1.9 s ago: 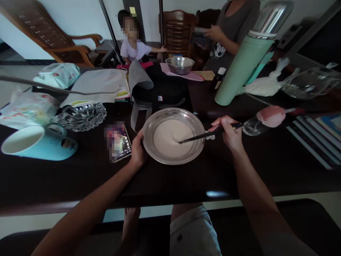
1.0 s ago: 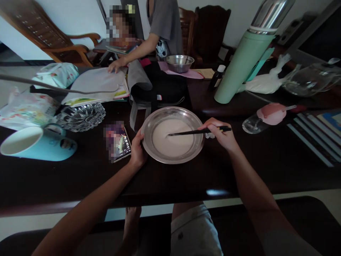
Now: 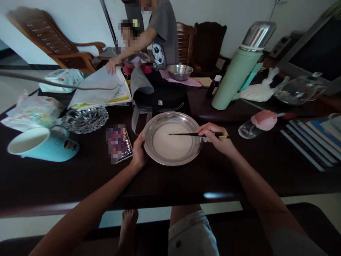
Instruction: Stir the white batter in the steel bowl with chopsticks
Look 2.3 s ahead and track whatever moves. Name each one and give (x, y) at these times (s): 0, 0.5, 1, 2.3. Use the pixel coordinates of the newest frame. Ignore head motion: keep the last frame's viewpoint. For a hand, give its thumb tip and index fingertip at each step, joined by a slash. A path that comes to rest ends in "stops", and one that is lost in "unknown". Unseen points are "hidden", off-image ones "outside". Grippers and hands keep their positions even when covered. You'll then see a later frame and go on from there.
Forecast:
pair of black chopsticks: (198, 134) (197, 136) (209, 135) (200, 140)
right hand: (203, 129)/(199, 138) (206, 130)/(207, 137) (218, 125)/(218, 131) (209, 129)/(210, 137)

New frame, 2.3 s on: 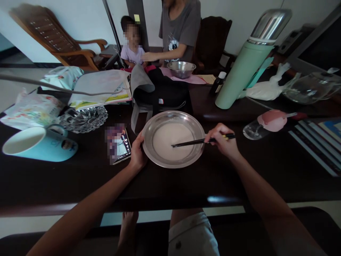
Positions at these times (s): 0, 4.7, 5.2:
pair of black chopsticks: (203, 141) (194, 141) (201, 137)
right hand: (213, 130)/(213, 138) (207, 136)/(200, 141) (211, 132)/(203, 138)

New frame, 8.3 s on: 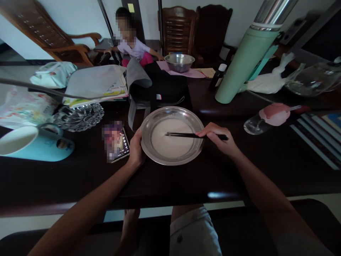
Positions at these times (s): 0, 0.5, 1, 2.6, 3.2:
pair of black chopsticks: (196, 136) (205, 134) (206, 139) (195, 138) (207, 139)
right hand: (210, 131)/(202, 138) (217, 125)/(206, 134) (218, 126)/(206, 136) (207, 133)/(199, 139) (218, 125)/(207, 135)

